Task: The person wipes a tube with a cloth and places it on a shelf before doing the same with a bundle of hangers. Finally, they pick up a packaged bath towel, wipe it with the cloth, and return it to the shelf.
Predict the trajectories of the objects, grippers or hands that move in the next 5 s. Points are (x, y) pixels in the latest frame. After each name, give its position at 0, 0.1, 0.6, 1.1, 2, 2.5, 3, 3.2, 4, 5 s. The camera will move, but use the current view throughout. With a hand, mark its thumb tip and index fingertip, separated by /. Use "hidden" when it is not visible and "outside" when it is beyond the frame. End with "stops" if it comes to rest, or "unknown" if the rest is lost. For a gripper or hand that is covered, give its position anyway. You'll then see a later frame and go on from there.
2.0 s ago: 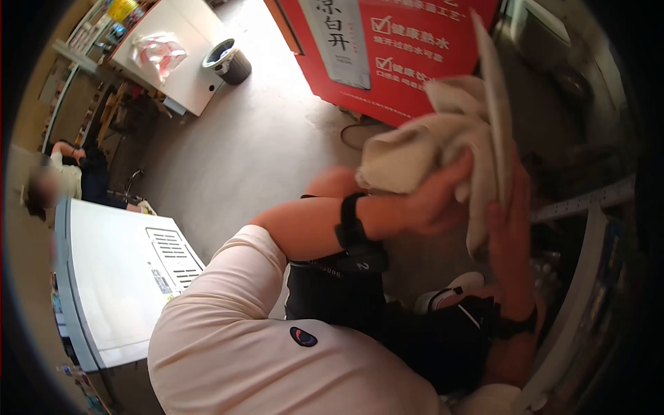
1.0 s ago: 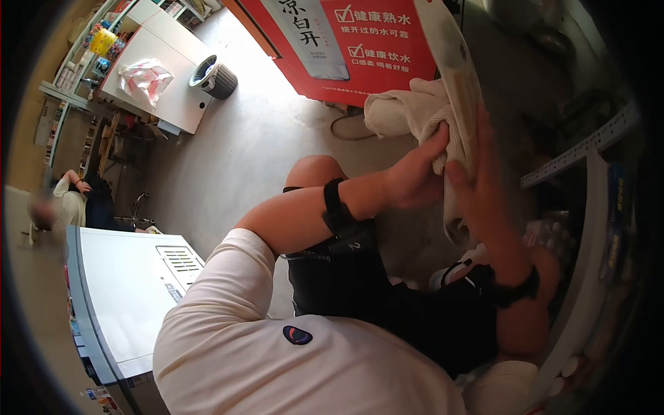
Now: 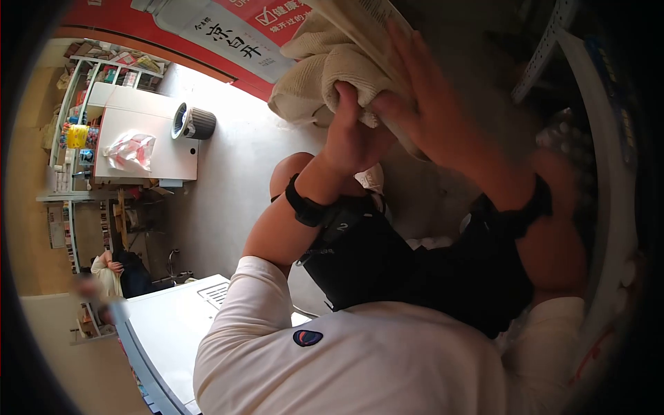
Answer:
beige cloth: (324, 75) (320, 72) (324, 68) (276, 87) (305, 82) (350, 105) (403, 138) (296, 83) (300, 92) (343, 121)
orange-striped bath towel package: (371, 41) (368, 41) (382, 31) (345, 63) (368, 72) (333, 90) (407, 66) (366, 87) (358, 80) (377, 47)
left hand: (326, 81)/(379, 46) (313, 74)/(362, 39) (351, 76)/(378, 43) (293, 61)/(344, 35) (268, 52)/(325, 29) (325, 57)/(379, 43) (356, 88)/(422, 85) (288, 72)/(354, 47) (318, 93)/(361, 69) (390, 143)/(397, 105)
right hand: (373, 108)/(395, 30) (375, 103)/(388, 27) (393, 72)/outside (389, 112)/(334, 58) (391, 73)/(395, 12) (357, 139)/(346, 47) (390, 63)/(398, 2) (363, 110)/(359, 50) (354, 140)/(372, 58) (385, 86)/(389, 30)

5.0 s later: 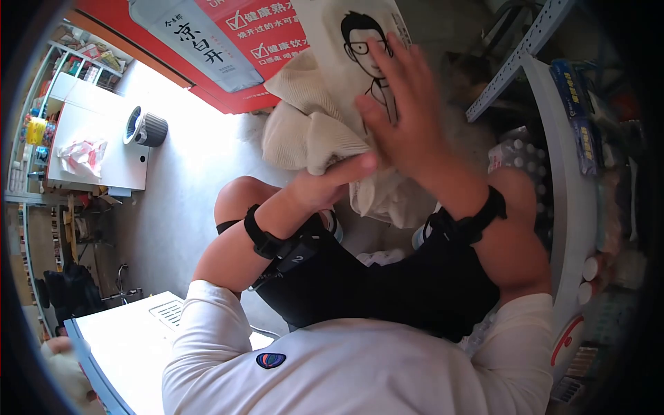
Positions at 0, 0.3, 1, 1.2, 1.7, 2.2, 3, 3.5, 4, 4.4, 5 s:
beige cloth: (316, 135) (270, 105) (318, 86) (333, 65) (398, 58) (447, 66) (437, 90) (472, 114) (391, 59) stops
orange-striped bath towel package: (361, 62) (349, 67) (419, 3) outside (500, 6) hidden hidden (613, 198) (483, 76) (482, 63) (487, 69)
orange-striped bath towel package: hidden hidden hidden hidden hidden hidden (636, 225) (617, 185) (566, 121) (477, 61) (471, 57)
left hand: (366, 161)/(372, 122) (325, 110)/(328, 95) (374, 90)/(358, 76) (350, 38)/(357, 41) (413, 30)/(427, 40) (455, 61)/(450, 53) (449, 92)/(440, 75) (465, 88)/(474, 101) (441, 88)/(439, 77) (441, 90)/(439, 81) (436, 73)/(434, 66)
right hand: (363, 103)/(377, 47) (389, 68)/(413, 29) (448, 34)/(449, 27) (435, 32)/(443, 25) (474, 41)/(506, 32) unknown

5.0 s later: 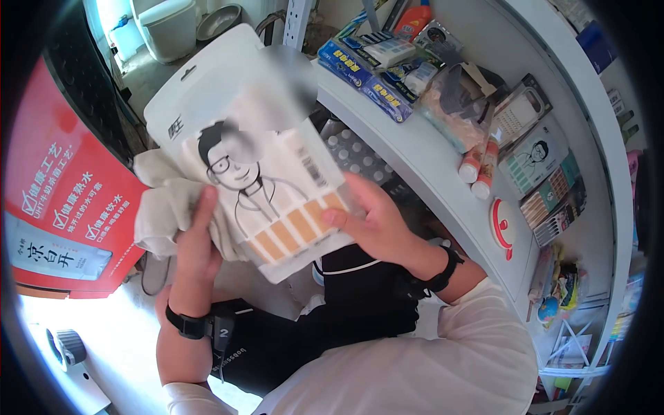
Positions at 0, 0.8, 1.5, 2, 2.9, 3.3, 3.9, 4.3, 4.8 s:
beige cloth: (176, 210) (176, 228) (140, 216) (165, 216) (167, 211) (208, 216) (185, 221) (178, 218) (174, 211)
orange-striped bath towel package: (249, 156) (219, 174) (231, 190) (249, 170) (233, 172) (284, 121) (258, 168) (256, 184) (264, 174)
orange-striped bath towel package: (228, 165) (213, 178) (229, 191) (248, 171) (231, 174) (282, 122) (257, 169) (255, 184) (264, 174)
left hand: (216, 192)/(213, 179) (208, 205)/(213, 181) (163, 186)/(171, 176) (192, 197)/(204, 185) (191, 191)/(194, 178) (241, 215)/(234, 198) (228, 213)/(228, 192) (216, 211)/(217, 193) (214, 197)/(209, 182)
right hand: (329, 214)/(325, 179) (290, 254)/(261, 206) (291, 217)/(287, 185) (303, 197)/(301, 162) (296, 221)/(293, 186) (317, 174)/(322, 137) (302, 207)/(306, 169) (304, 206)/(303, 170) (315, 205)/(316, 171)

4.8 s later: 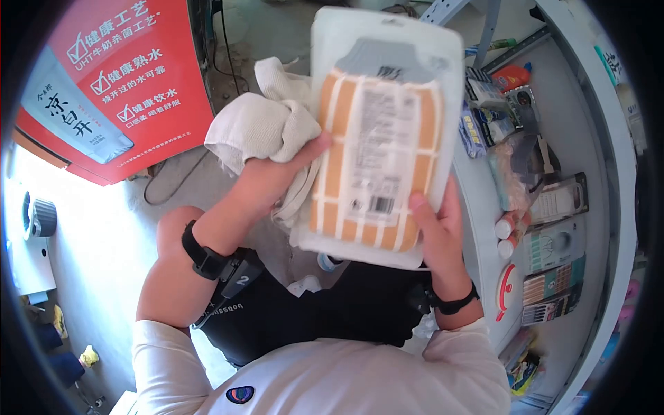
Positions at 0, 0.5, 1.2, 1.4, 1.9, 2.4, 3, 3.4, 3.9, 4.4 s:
beige cloth: (265, 127) (268, 158) (304, 169) (275, 142) (325, 193) (290, 164) (313, 176) (333, 187) (340, 201) (337, 197)
orange-striped bath towel package: (382, 140) (325, 104) (431, 125) (382, 128) (459, 117) (434, 125) (444, 129) (504, 186) (544, 314) (521, 324)
left hand: (327, 134)/(314, 118) (336, 181)/(338, 146) (358, 203)/(351, 176) (333, 164)/(322, 144) (329, 157)/(337, 144) (331, 160)/(326, 144) (347, 174)/(341, 149) (343, 193)/(337, 165) (341, 202)/(336, 176) (302, 181)/(326, 166)
right hand: (421, 191)/(426, 163) (344, 238)/(340, 171) (462, 148)/(459, 126) (419, 179)/(422, 146) (447, 165)/(454, 141) (425, 162)/(430, 137) (430, 196)/(442, 154) (499, 243)/(513, 203) (535, 323)/(535, 316) (532, 311)/(539, 307)

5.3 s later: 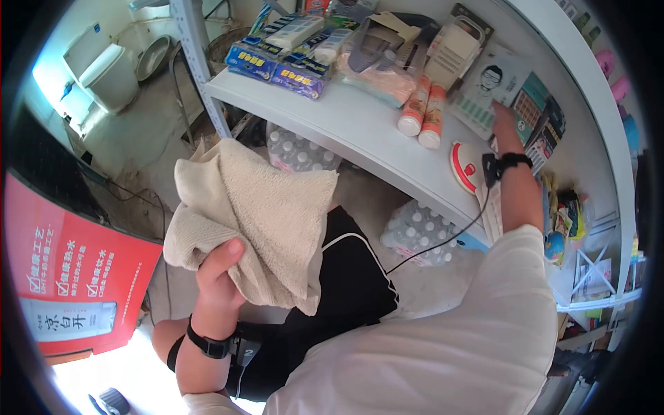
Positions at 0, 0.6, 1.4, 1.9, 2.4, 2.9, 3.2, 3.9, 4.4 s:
beige cloth: (254, 218) (190, 226) (109, 275) (168, 258) (139, 235) (111, 244) (105, 246) (107, 257) (108, 266)
green-striped bath towel package: (486, 88) (322, 89) (98, 230) (118, 210) (132, 186) (125, 199) (152, 180) (128, 242) (132, 226)
left hand: (238, 245)/(246, 193) (134, 229)/(176, 186) (108, 249)/(121, 207) (116, 229)/(134, 197) (152, 231)/(168, 205) (88, 242)/(100, 207) (79, 232)/(95, 200) (127, 228)/(152, 202) (90, 261)/(105, 211)
right hand: (493, 100)/(498, 101) (379, 107)/(366, 78) (147, 270)/(114, 223) (149, 250)/(118, 185) (160, 275)/(124, 179) (163, 265)/(132, 221) (154, 167)/(153, 145) (164, 293)/(121, 207) (151, 267)/(117, 210)

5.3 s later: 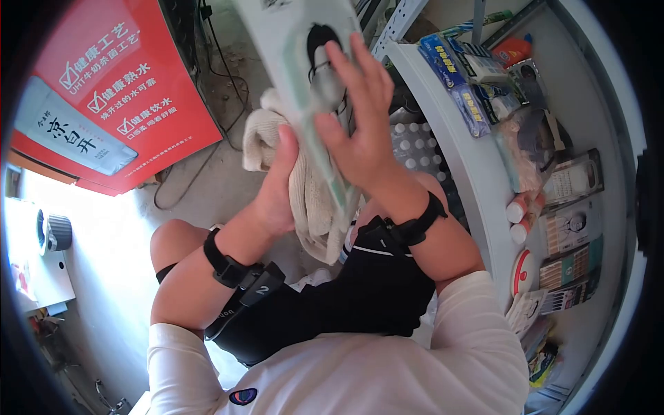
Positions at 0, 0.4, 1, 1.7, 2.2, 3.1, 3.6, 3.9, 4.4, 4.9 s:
beige cloth: (296, 176) (213, 105) (275, 122) (443, 220) (399, 205) (378, 199) (358, 173) (336, 145) (256, 120) hidden
green-striped bath towel package: (316, 83) (297, 72) (401, 101) (548, 299) (527, 312) hidden hidden (532, 309) stops
orange-striped bath towel package: (572, 226) (572, 226) (572, 226) (572, 226) (572, 226) (568, 224) (569, 217) (504, 145) (275, 42) (206, 101)
left hand: (283, 131)/(337, 128) (261, 88)/(264, 80) (314, 114)/(317, 100) (430, 234)/(440, 196) (383, 191)/(401, 173) (349, 188)/(375, 169) (339, 150)/(362, 141) (363, 173)/(362, 154) (276, 115)/(314, 92) (257, 102)/(310, 85)
right hand: (311, 122)/(333, 53) (335, 94)/(377, 44) (463, 199)/(455, 155) (546, 320)/(548, 318) (538, 307)/(550, 304) (555, 239)/(554, 240) (574, 247)/(572, 237) (521, 216)/(539, 176) (290, 164)/(305, 69) (294, 179)/(259, 145)

